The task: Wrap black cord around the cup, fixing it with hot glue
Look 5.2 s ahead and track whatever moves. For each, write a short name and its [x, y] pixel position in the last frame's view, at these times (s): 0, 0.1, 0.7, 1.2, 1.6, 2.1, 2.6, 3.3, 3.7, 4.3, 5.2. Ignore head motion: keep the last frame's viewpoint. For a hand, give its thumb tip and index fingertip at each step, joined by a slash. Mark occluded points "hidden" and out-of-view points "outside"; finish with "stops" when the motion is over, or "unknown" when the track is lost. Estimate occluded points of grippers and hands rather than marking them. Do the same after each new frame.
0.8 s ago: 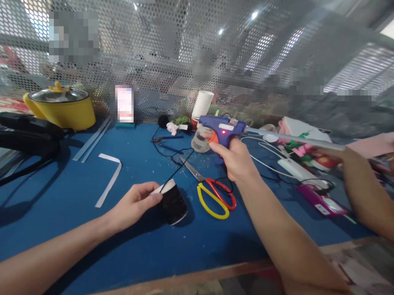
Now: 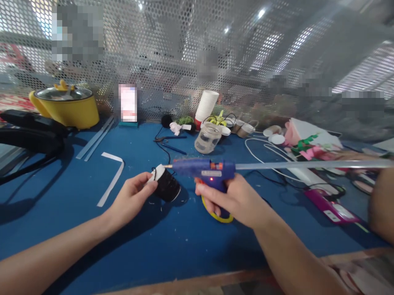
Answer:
blue hot glue gun: [209, 172] [206, 179] [197, 192] [198, 191] [197, 191] [199, 184] [196, 188] [201, 180] [200, 178] [201, 181] [196, 188]
left hand: [159, 181]/[159, 187] [162, 186]/[162, 189] [163, 188]/[163, 191] [163, 189]/[165, 184] [163, 190]/[165, 175] [162, 193]/[165, 175] stops
right hand: [198, 184]/[197, 185] [194, 192]/[197, 196] [192, 199]/[195, 202] [192, 199]/[194, 201] [192, 198]/[194, 201] [192, 197]/[197, 208] [191, 197]/[194, 203] [193, 190]/[198, 204] [193, 189]/[198, 204] [194, 193]/[198, 205] [189, 199]/[189, 200]

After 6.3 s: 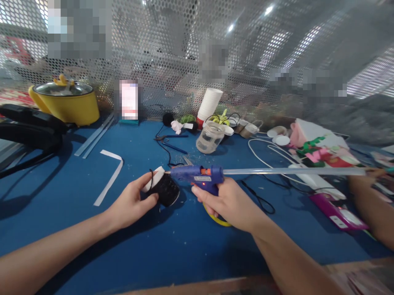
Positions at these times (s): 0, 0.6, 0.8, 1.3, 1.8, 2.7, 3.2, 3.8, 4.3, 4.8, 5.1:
blue hot glue gun: [201, 177] [201, 173] [202, 175] [201, 173] [202, 174] [203, 175] [206, 171] [209, 158] [223, 128] [225, 128] [226, 128]
black cord: [169, 161] [169, 160] [169, 160] [169, 160] [169, 159] [170, 160] [170, 160] [168, 162] [168, 161] [168, 161] [158, 175]
right hand: [193, 189]/[202, 199] [193, 185]/[202, 198] [193, 187]/[200, 196] [194, 187]/[202, 198] [193, 187]/[203, 200] [194, 188]/[203, 200] [197, 187]/[199, 194] [203, 169]/[204, 173] [218, 125]/[216, 132] [233, 123]/[234, 133] [156, 173]/[164, 173]

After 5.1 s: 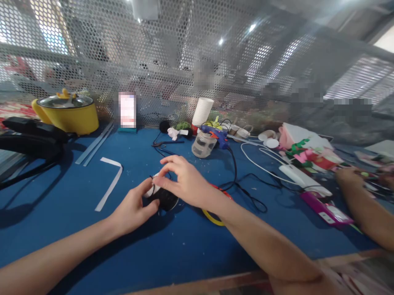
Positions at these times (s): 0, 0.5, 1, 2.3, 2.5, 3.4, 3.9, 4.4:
paper cup wrapped in black cord: [164, 195] [164, 195] [166, 195] [168, 197] [169, 198] stops
black cord: [157, 179] [156, 181] [171, 175] [175, 175] [174, 174] stops
left hand: [156, 198]/[162, 185] [158, 199]/[162, 190] [161, 201]/[160, 203] [160, 202]/[161, 205] [162, 204]/[163, 206] [162, 208]/[166, 210] [161, 206]/[164, 207] [161, 209]/[163, 212]
right hand: [155, 176]/[162, 177] [152, 178]/[157, 182] [172, 169]/[178, 175] [176, 170]/[182, 176] [175, 170]/[181, 176] [171, 172]/[175, 181] [176, 167]/[174, 175] [173, 171]/[174, 183]

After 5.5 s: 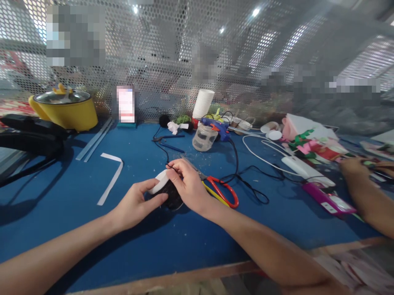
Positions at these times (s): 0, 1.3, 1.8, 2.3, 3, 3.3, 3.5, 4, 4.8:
blue hot glue gun: [217, 126] hidden [218, 127] [231, 115] [200, 180] [197, 183] [197, 185] [193, 188] [194, 188]
paper cup wrapped in black cord: [169, 192] [172, 193] [172, 195] [172, 194] [166, 187] stops
black cord: [168, 166] [153, 166] stops
left hand: [166, 194]/[164, 197] [165, 193]/[161, 203] [169, 203]/[167, 201] [167, 201]/[158, 206] [162, 191]/[157, 196] [162, 191]/[159, 195] [162, 192]/[159, 196] stops
right hand: [168, 169]/[170, 174] [192, 121]/[193, 128] [213, 127]/[216, 133] [219, 126]/[219, 128] [192, 191]/[193, 196] [190, 193]/[196, 204] [190, 195]/[197, 205] stops

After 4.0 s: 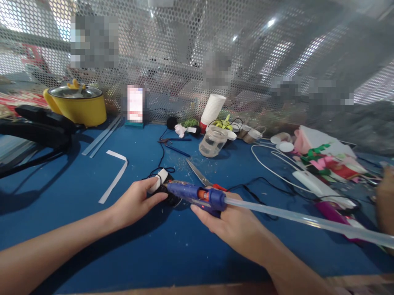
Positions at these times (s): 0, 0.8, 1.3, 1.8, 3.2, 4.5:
blue hot glue gun: [199, 195] [201, 195] [202, 193] [204, 190] [203, 191] [210, 183]
right hand: [195, 204]/[204, 214] [194, 204]/[203, 214] [194, 203]/[200, 213] [196, 201]/[197, 209] [197, 202]/[200, 211] [201, 196]/[221, 216]

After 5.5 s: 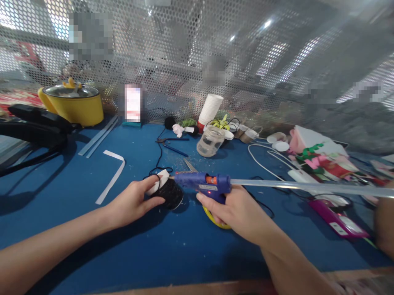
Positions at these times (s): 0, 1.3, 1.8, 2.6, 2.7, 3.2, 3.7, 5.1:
blue hot glue gun: [207, 183] [202, 190] [205, 187] [204, 186] [201, 192] [205, 181] [224, 148] [229, 129]
left hand: [163, 197]/[157, 195] [163, 197]/[157, 196] [163, 197]/[156, 196] [163, 196]/[157, 196] [163, 196]/[156, 197] [163, 197]/[157, 195] [160, 196]/[158, 193] [162, 197]/[165, 189]
right hand: [198, 196]/[220, 218] [195, 202]/[201, 214] [196, 200]/[209, 216] [194, 199]/[204, 214] [193, 202]/[200, 215] [197, 193]/[214, 211] [213, 158]/[217, 163] [149, 180]/[161, 176]

